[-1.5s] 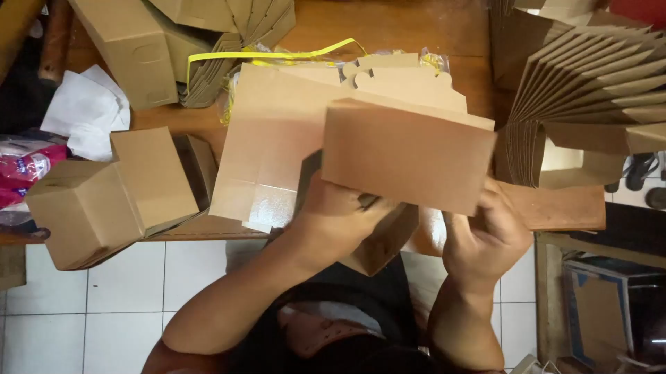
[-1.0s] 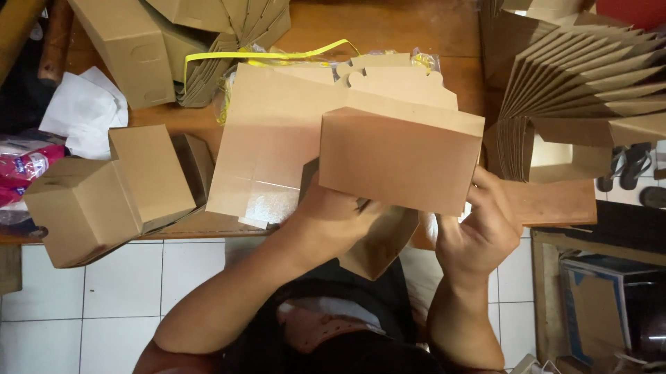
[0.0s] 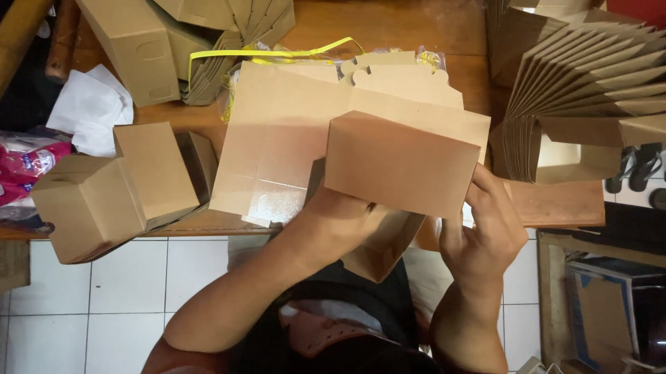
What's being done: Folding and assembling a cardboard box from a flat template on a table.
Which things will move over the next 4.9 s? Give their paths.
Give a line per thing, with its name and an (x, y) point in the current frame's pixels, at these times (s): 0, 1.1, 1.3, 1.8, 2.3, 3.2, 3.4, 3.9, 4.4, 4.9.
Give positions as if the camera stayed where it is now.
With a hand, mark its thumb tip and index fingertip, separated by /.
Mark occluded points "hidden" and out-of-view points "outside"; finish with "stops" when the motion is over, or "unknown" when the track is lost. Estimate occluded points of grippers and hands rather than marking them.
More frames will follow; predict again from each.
brown cardboard clamshell box: (393, 185) (384, 177) (384, 176) (381, 163) (381, 164) (384, 173) (384, 174) (382, 174) (379, 171) (380, 168)
left hand: (405, 184)/(391, 171) (403, 177)/(401, 161) (396, 178)/(393, 165) (410, 161)/(391, 161) (404, 160)/(385, 166) (398, 173)/(395, 164) (402, 175)/(394, 170) (406, 170)/(394, 155) (405, 176)/(393, 142) (403, 176)/(394, 146)
right hand: (460, 183)/(449, 184) (451, 175)/(450, 181) (444, 172)/(443, 177) (433, 161)/(440, 169) (432, 162)/(436, 166) (436, 179)/(445, 173) (443, 180)/(451, 169) (445, 175)/(452, 170) (436, 172)/(444, 168) (438, 174)/(445, 170)

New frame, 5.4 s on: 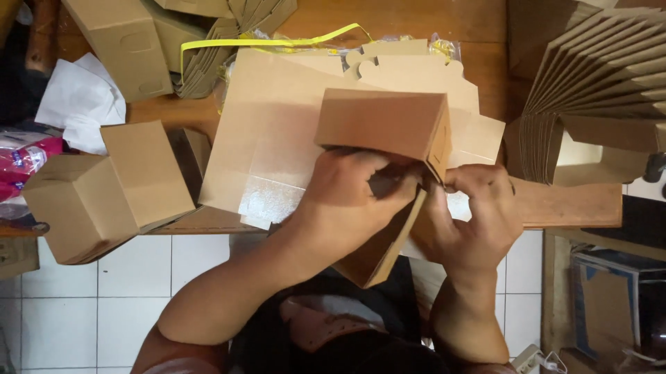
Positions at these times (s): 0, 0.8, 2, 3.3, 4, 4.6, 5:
brown cardboard clamshell box: (393, 161) (392, 162) (378, 132) (427, 158) (395, 140) (428, 188) (411, 204)
left hand: (414, 174)/(416, 167) (426, 184)/(426, 179) (445, 188)/(423, 163) (332, 152)/(255, 82) (355, 162)/(326, 95) (390, 205)/(387, 130) (385, 182)/(370, 112)
right hand: (439, 173)/(446, 178) (444, 179)/(447, 175) (425, 186)/(424, 151) (449, 245)/(602, 187) (505, 249)/(536, 181) (503, 194)/(515, 151) (447, 175)/(459, 128)

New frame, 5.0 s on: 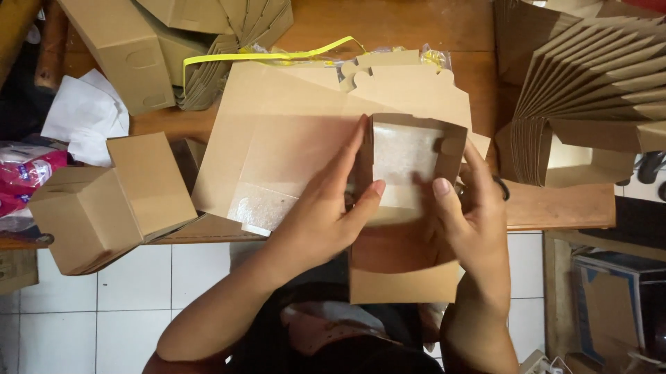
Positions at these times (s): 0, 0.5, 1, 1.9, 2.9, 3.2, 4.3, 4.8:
brown cardboard clamshell box: (406, 208) (437, 197) (391, 218) (421, 180) (436, 186) (435, 186) (411, 181) (405, 181)
left hand: (381, 187)/(364, 120) (377, 219)/(381, 159) (346, 225)/(347, 170) (355, 194)/(351, 168) (384, 217)/(383, 203) (376, 214)/(380, 190) (357, 185)/(364, 177) (362, 179)/(361, 183)
right hand: (440, 179)/(450, 133) (486, 229)/(534, 172) (423, 249)/(492, 168) (490, 211)/(494, 146) (504, 185)/(489, 152) (496, 193)/(492, 144) (465, 200)/(456, 159) (458, 192)/(456, 158)

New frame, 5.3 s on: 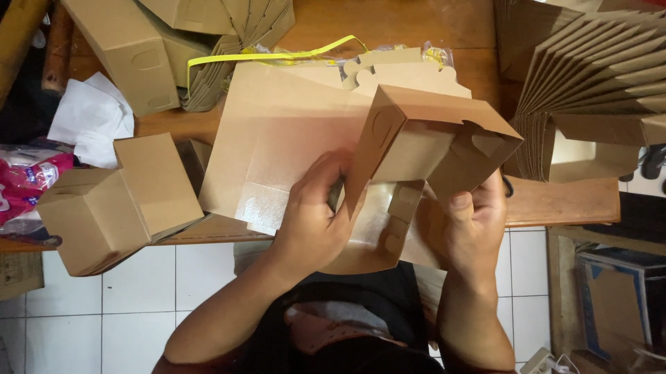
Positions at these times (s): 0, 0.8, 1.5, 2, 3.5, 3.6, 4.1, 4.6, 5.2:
brown cardboard clamshell box: (411, 179) (410, 179) (409, 179) (408, 178) (408, 180) (408, 180) (385, 170) (337, 180) outside
left hand: (368, 174)/(366, 180) (371, 172)/(367, 180) (368, 174)/(370, 180) (367, 176)/(370, 181) (372, 175)/(373, 183) (370, 175)/(371, 181) (348, 177)/(297, 110) (305, 225)/(218, 118) (67, 268)/outside
right hand: (463, 187)/(461, 151) (462, 187)/(460, 152) (461, 189)/(460, 153) (454, 189)/(453, 151) (451, 190)/(456, 148) (453, 189)/(456, 147) (426, 191)/(434, 155) (389, 188)/(386, 135) outside

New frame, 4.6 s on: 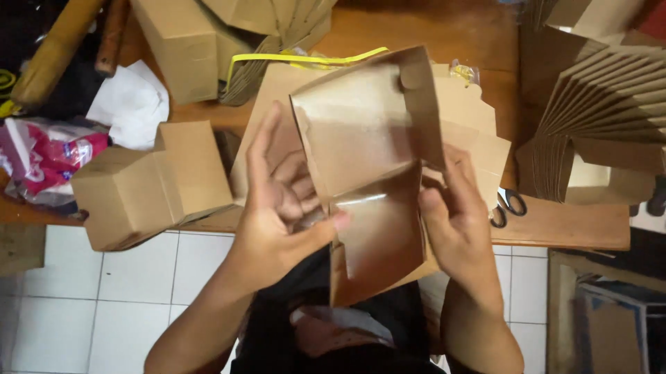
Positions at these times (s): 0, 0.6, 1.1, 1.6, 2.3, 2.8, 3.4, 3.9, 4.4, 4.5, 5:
brown cardboard clamshell box: (373, 179) outside (2, 249) (48, 259) (101, 239) (120, 230) (98, 213) (115, 206) stops
flat cardboard box template: (463, 145) (463, 145) (463, 145) (463, 145) (463, 145) (463, 145) (463, 145) (463, 145) (385, 173) (388, 173) (402, 190)
left hand: (345, 216)/(274, 109) (108, 239)/outside (49, 246)/(63, 270) (21, 255)/outside (51, 214)/(57, 187) (67, 194)/(84, 191) (111, 206)/(79, 171) (91, 205)/(35, 178) unknown
right hand: (427, 189)/(424, 140) (52, 230)/outside (53, 239)/(33, 191) (209, 328)/(53, 253) (219, 232)/(90, 209) (185, 260)/(54, 204) (154, 242)/(54, 200) (306, 254)/(260, 186) (409, 243)/(396, 209) (412, 248)/(402, 211) (436, 244)/(426, 223)

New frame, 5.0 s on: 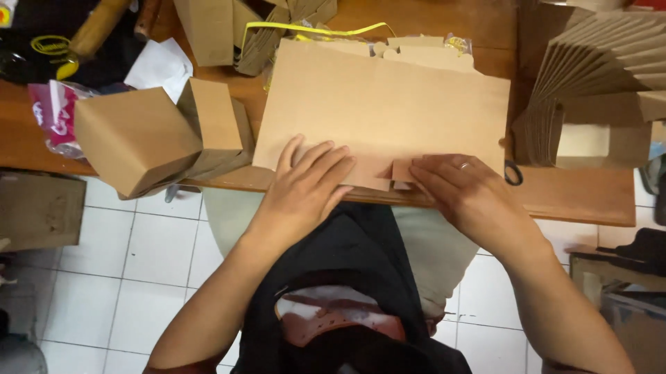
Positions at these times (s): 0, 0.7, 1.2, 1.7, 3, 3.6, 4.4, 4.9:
flat cardboard box template: (383, 123) (382, 123) (382, 124) (382, 124) (377, 132) (400, 127) (412, 121) (413, 120)
left hand: (351, 187)/(352, 163) (352, 176)/(347, 158) (339, 171)/(338, 150) (339, 139)/(338, 126) (353, 183)/(341, 130) (323, 162)/(315, 109) (319, 162)/(322, 136) (314, 167)/(323, 129)
right hand: (421, 188)/(411, 166) (416, 178)/(404, 153) (419, 175)/(407, 148) (399, 165)/(389, 128) (347, 172)/(342, 120) (386, 160)/(372, 132) (411, 148)/(396, 127) (408, 145)/(396, 127)

